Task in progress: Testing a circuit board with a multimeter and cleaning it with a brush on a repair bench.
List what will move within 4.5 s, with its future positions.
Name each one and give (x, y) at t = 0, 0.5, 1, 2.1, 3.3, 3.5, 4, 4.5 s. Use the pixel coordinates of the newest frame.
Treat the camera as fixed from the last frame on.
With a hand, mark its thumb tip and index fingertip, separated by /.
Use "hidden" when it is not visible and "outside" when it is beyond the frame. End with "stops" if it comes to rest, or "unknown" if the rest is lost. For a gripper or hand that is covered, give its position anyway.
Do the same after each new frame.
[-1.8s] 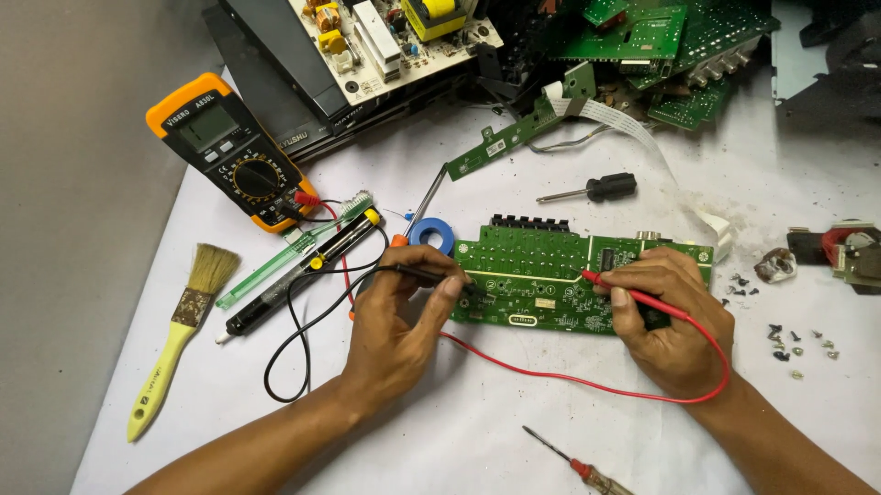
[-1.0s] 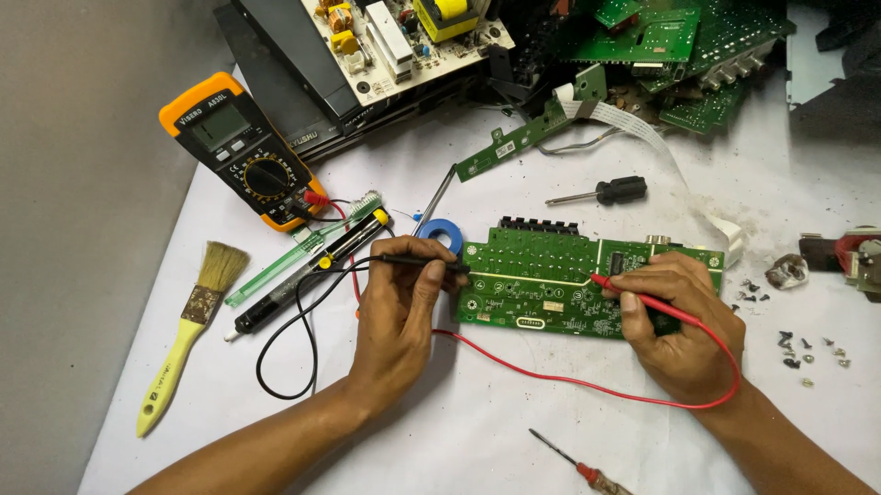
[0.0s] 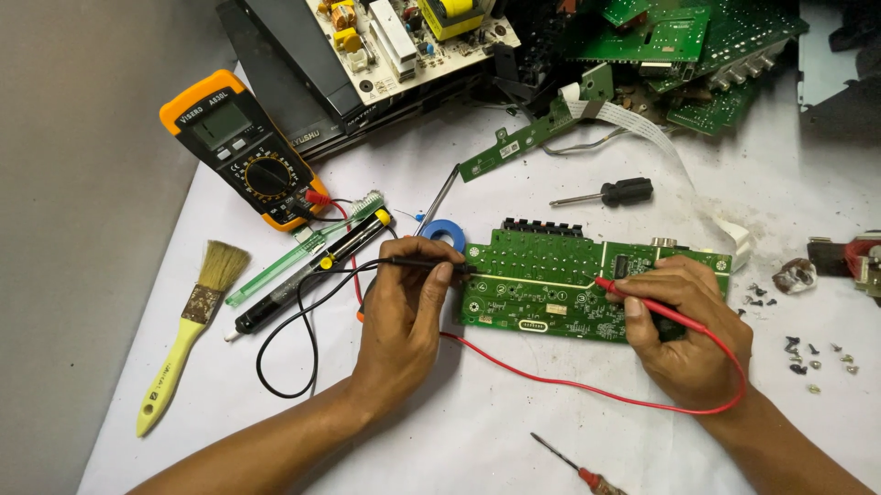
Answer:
red multimeter probe: (646, 302) (646, 304) (646, 304) (645, 303) (634, 288) (634, 289) (634, 289) (558, 409)
right hand: (631, 295)/(624, 288) (630, 297)/(624, 288) (631, 297)/(623, 287) (632, 296)/(622, 287) (622, 290)/(612, 266) (621, 289)/(613, 267) (623, 290)/(614, 267) (565, 427)/(545, 403)

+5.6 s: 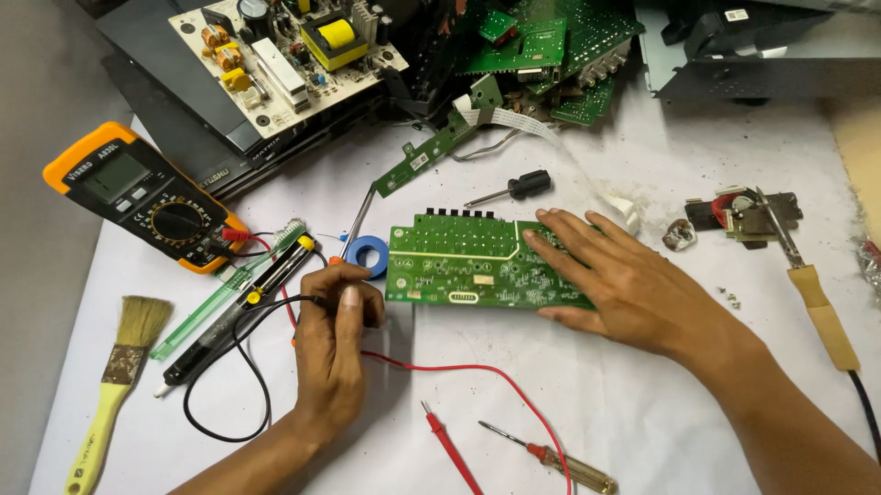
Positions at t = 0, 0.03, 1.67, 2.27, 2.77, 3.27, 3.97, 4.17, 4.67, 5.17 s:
large green circuit board with black connectors: (512, 263) (512, 258) (518, 190) stops
black multimeter probe: (328, 302) (326, 302) (334, 296) (340, 296) (336, 297) (335, 296) (337, 294) (336, 293) (338, 293) (352, 245)
left hand: (349, 295)/(365, 280) (349, 294)/(365, 279) (360, 290)/(374, 276) (365, 291)/(379, 276) (362, 292)/(378, 278) (358, 291)/(378, 278) (359, 290)/(376, 275) (358, 289)/(376, 275) (358, 289)/(376, 276) (399, 239)/(400, 204)

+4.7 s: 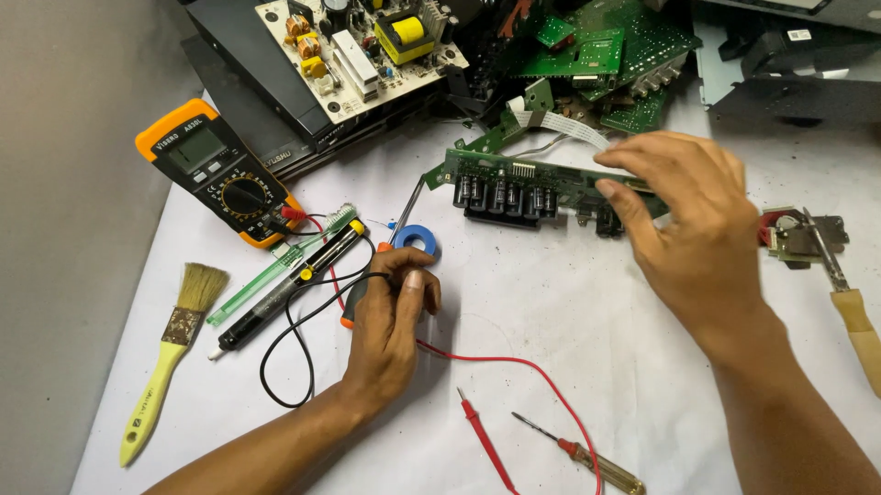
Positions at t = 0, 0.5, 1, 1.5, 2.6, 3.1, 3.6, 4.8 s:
large green circuit board with black connectors: (560, 191) (560, 191) (576, 199) (619, 151) (568, 137) (546, 145) (545, 154) (542, 177)
black multimeter probe: (390, 279) (412, 233) (460, 172) (512, 106) (463, 117) (428, 131) (438, 141) (443, 160)
yellow-handled paintbrush: (171, 353) (171, 353) (171, 353) hidden (513, 352) (588, 300) (670, 307) (528, 449)
left hand: (411, 276)/(426, 266) (456, 231)/(461, 198) (512, 205)/(511, 164) (537, 128)/(513, 118) (489, 129)/(468, 127) (464, 140)/(449, 136) (468, 149)/(454, 144) (468, 166)/(457, 162)
right hand: (602, 184)/(608, 162) (653, 429)/(647, 414) (592, 489)/(580, 449) (352, 455)/(315, 446) (522, 359)/(496, 341) (596, 322)/(579, 291) (670, 330)/(649, 301) outside/(500, 473)

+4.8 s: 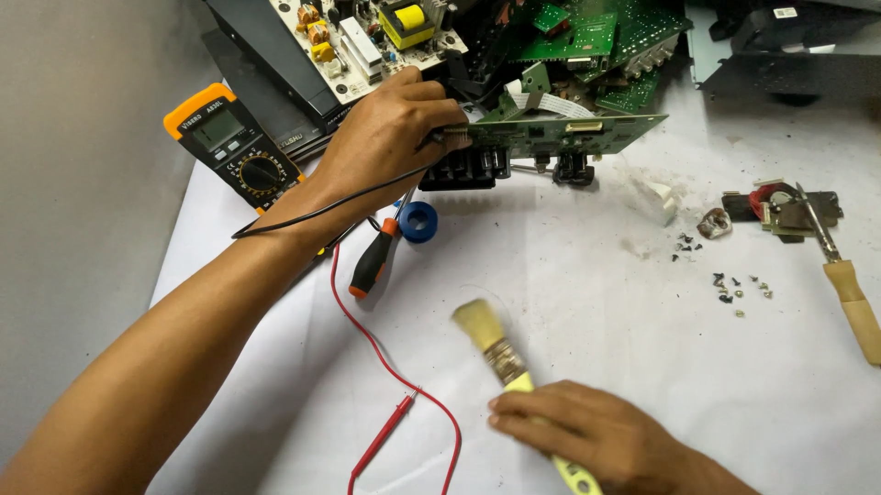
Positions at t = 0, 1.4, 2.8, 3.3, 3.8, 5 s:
large green circuit board with black connectors: (534, 144) (550, 155) (537, 129) (537, 123) (542, 109) (557, 119)
black multimeter probe: (443, 133) (455, 143) (442, 123) (436, 122) (441, 109) (462, 118)
yellow-handled paintbrush: (520, 389) (677, 342) (550, 232) (583, 202) (644, 196) (505, 259)
stubby black screwdriver: (557, 172) (557, 172) (557, 172) (557, 172) (576, 175) (439, 331)
left hand: (467, 139)/(456, 136) (474, 144)/(469, 142) (470, 128)/(458, 126) (463, 125)/(454, 123) (466, 112)/(457, 112) (471, 122)/(472, 119)
right hand: (526, 442)/(497, 416) (677, 345)/(652, 326) (547, 255)/(532, 234) (561, 219)/(559, 194) (603, 193)/(564, 170) (519, 250)/(502, 249)

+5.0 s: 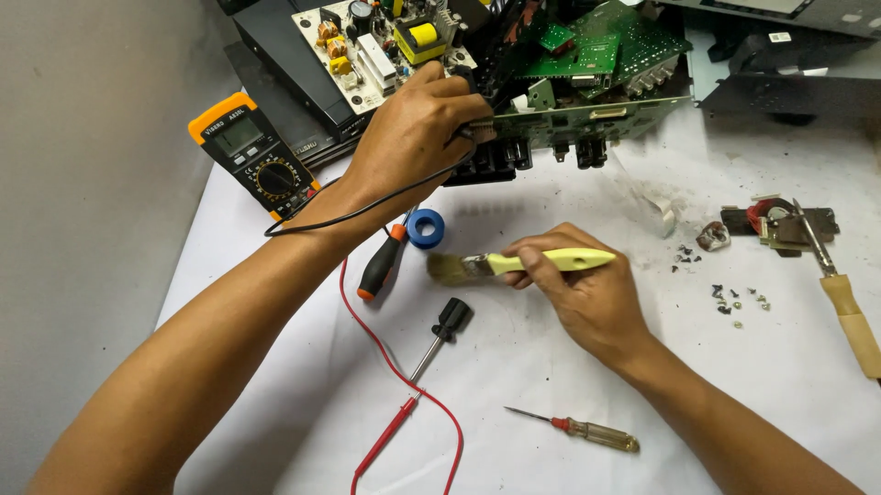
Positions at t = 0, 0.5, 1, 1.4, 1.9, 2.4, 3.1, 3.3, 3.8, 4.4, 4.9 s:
large green circuit board with black connectors: (562, 131) (566, 132) (566, 126) (564, 131) (560, 141) (562, 144) (559, 148) (559, 150) (557, 153) (559, 161) (559, 161)
black multimeter probe: (471, 128) (475, 128) (473, 125) (472, 129) (470, 140) (470, 145) (467, 151) (469, 153) (466, 158) (470, 165) (470, 164)
yellow-handled paintbrush: (509, 263) (518, 253) (574, 231) (610, 253) (665, 242) (650, 263) (689, 218) (669, 240) (733, 238) (740, 245) (717, 276)
left hand: (479, 132)/(481, 129) (489, 131)/(488, 128) (495, 128)/(489, 125) (494, 134)/(485, 131) (475, 143)/(489, 131) (471, 144)/(488, 136) (481, 145)/(489, 138) (484, 147)/(490, 141) (481, 152)/(488, 148) (479, 155)/(489, 152) (488, 156)/(493, 151)
right hand: (523, 253)/(507, 253) (531, 262)/(523, 240) (590, 247)/(581, 219) (627, 273)/(619, 240) (654, 271)/(656, 238) (649, 279)/(648, 253) (681, 236)/(682, 214) (682, 254)/(673, 226) (749, 246)/(745, 228) (758, 246)/(747, 234) (739, 267)/(728, 260)

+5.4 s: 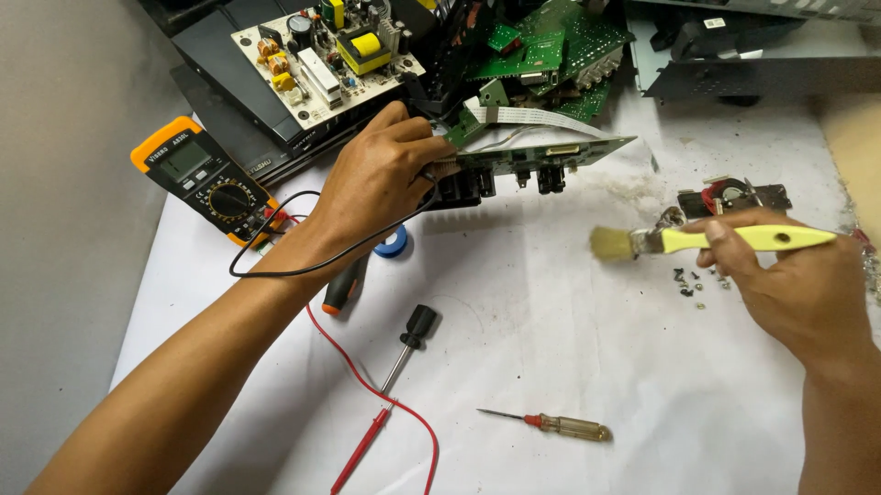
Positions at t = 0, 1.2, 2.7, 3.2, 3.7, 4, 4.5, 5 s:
large green circuit board with black connectors: (513, 164) (520, 170) (536, 177) (527, 176) (537, 184) (535, 182) (534, 173) (525, 175)
black multimeter probe: (427, 175) (434, 178) (450, 183) (441, 184) (450, 190) (447, 189) (446, 183) (435, 184)
yellow-handled paintbrush: (691, 241) (658, 352) (636, 405) (598, 462) (699, 385) (563, 407) (577, 315) (470, 360)
left hand: (435, 163)/(449, 157) (454, 168)/(449, 167) (445, 174)/(462, 172) (434, 175)/(456, 174) (457, 174)/(467, 177) (451, 173)/(464, 176) (438, 171)/(459, 172) (448, 165)/(456, 171)
right hand: (712, 221)/(695, 224) (640, 354)/(629, 350) (660, 387)/(638, 374) (635, 476)/(614, 467) (716, 418)/(702, 403) (592, 418)/(576, 401) (581, 325)/(580, 313) (466, 388)/(463, 370)

